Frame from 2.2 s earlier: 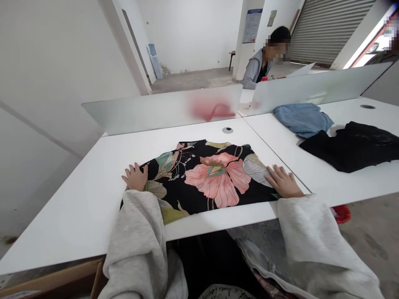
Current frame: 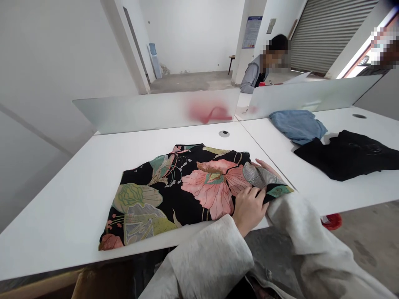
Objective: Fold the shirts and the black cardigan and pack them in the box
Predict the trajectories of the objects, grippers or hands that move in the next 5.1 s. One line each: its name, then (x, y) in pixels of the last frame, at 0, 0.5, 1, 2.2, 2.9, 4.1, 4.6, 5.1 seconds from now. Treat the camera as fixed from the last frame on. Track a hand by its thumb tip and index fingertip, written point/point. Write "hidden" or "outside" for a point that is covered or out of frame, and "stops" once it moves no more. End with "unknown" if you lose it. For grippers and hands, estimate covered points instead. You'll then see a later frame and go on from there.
black floral shirt: (190, 188) (185, 188) (166, 193) (153, 200) (150, 201) (151, 197) (154, 197) (155, 199)
left hand: (269, 201)/(267, 189) (257, 189)/(257, 188) (193, 182)/(191, 174) (125, 229)/(119, 222) (98, 218)/(98, 211) (141, 196)/(141, 185) (149, 204)/(144, 191) (111, 181)/(110, 178)
right hand: (256, 159)/(248, 162) (236, 155)/(237, 154) (194, 127)/(192, 127) (174, 208)/(167, 194) (179, 191)/(174, 177) (171, 201)/(164, 187) (166, 167)/(163, 159) (171, 157)/(176, 158)

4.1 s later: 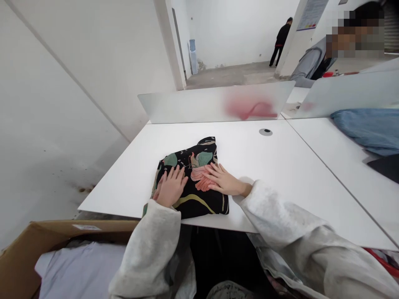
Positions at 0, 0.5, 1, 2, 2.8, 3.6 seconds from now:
black floral shirt: (190, 181) (191, 182) (190, 184) (162, 178) outside (90, 292)
left hand: (184, 178)/(183, 169) (189, 187)/(184, 174) (162, 161)/(160, 159) (123, 169)/(117, 161) outside outside
right hand: (209, 188)/(202, 174) (204, 158)/(201, 150) (209, 149)/(213, 150) (167, 135)/(166, 133) outside (61, 265)/(57, 253)

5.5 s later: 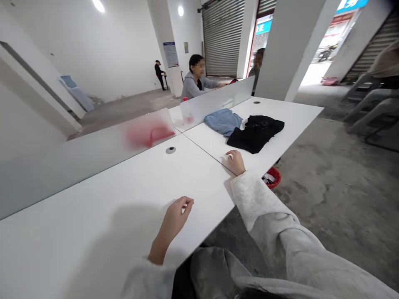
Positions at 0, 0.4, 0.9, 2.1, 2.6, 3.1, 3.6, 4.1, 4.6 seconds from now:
black cardigan with gold buttons: (257, 133) (255, 133) (254, 134) (221, 108) (184, 133) (146, 206) (156, 218) (130, 213) (133, 232)
left hand: (192, 202)/(194, 205) (193, 180)/(195, 181) (190, 179)/(192, 182) (198, 181)/(196, 171) (125, 187)/(127, 182) outside (156, 188)/(154, 182) (69, 245)/(70, 236) (116, 240)/(116, 223)
right hand: (230, 156)/(226, 155) (253, 145)/(260, 139) (269, 134)/(267, 132) (230, 38)/(231, 39) unknown

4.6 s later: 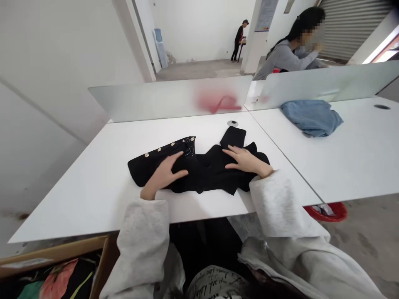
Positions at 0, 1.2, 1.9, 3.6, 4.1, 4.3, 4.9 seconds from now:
black cardigan with gold buttons: (201, 169) (191, 174) (202, 177) (198, 157) (200, 171) (199, 171) (194, 155)
right hand: (227, 163)/(224, 152) (190, 162)/(179, 162) (241, 165)/(225, 155) (240, 88)/(241, 86) (206, 163)/(202, 151) (191, 167)/(188, 156) (188, 152)/(187, 144)

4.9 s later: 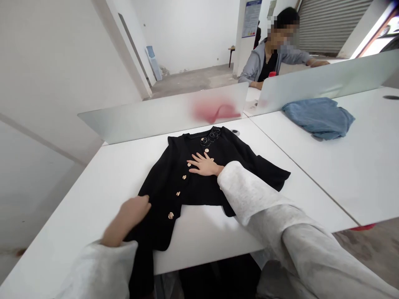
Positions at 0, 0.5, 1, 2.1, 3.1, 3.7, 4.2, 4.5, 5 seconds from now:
black cardigan with gold buttons: (196, 174) (196, 174) (199, 174) (200, 174) (196, 184) (195, 182) stops
left hand: (146, 204)/(146, 208) (159, 232)/(160, 214) (163, 218)/(161, 223) (177, 205)/(173, 209) (158, 186)/(158, 179) (151, 174)/(152, 173) (176, 150)/(174, 148) (171, 145)/(173, 146) (163, 139)/(162, 134)
right hand: (189, 171)/(187, 161) (192, 165)/(189, 159) (201, 161)/(193, 162) (190, 163)/(187, 156) (198, 163)/(191, 151) (198, 164)/(195, 157) (200, 160)/(195, 157) (209, 153)/(202, 144) (195, 164)/(192, 159)

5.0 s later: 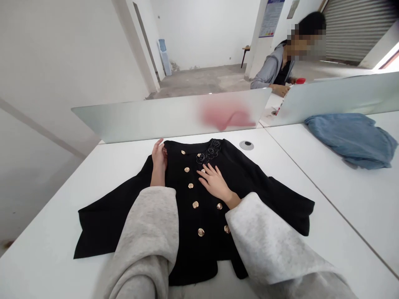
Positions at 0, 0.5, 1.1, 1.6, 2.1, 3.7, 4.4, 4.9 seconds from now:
left hand: (166, 145)/(165, 139) (186, 155)/(187, 157) (182, 155)/(183, 157) (183, 156)/(183, 156) (186, 155)/(186, 152) (167, 252)/(169, 232) unknown
right hand: (200, 178)/(197, 171) (201, 178)/(197, 171) (201, 178)/(197, 172) (201, 178)/(197, 172) (202, 177)/(197, 172) (267, 245)/(258, 222) (268, 241)/(260, 219) (269, 242)/(261, 221)

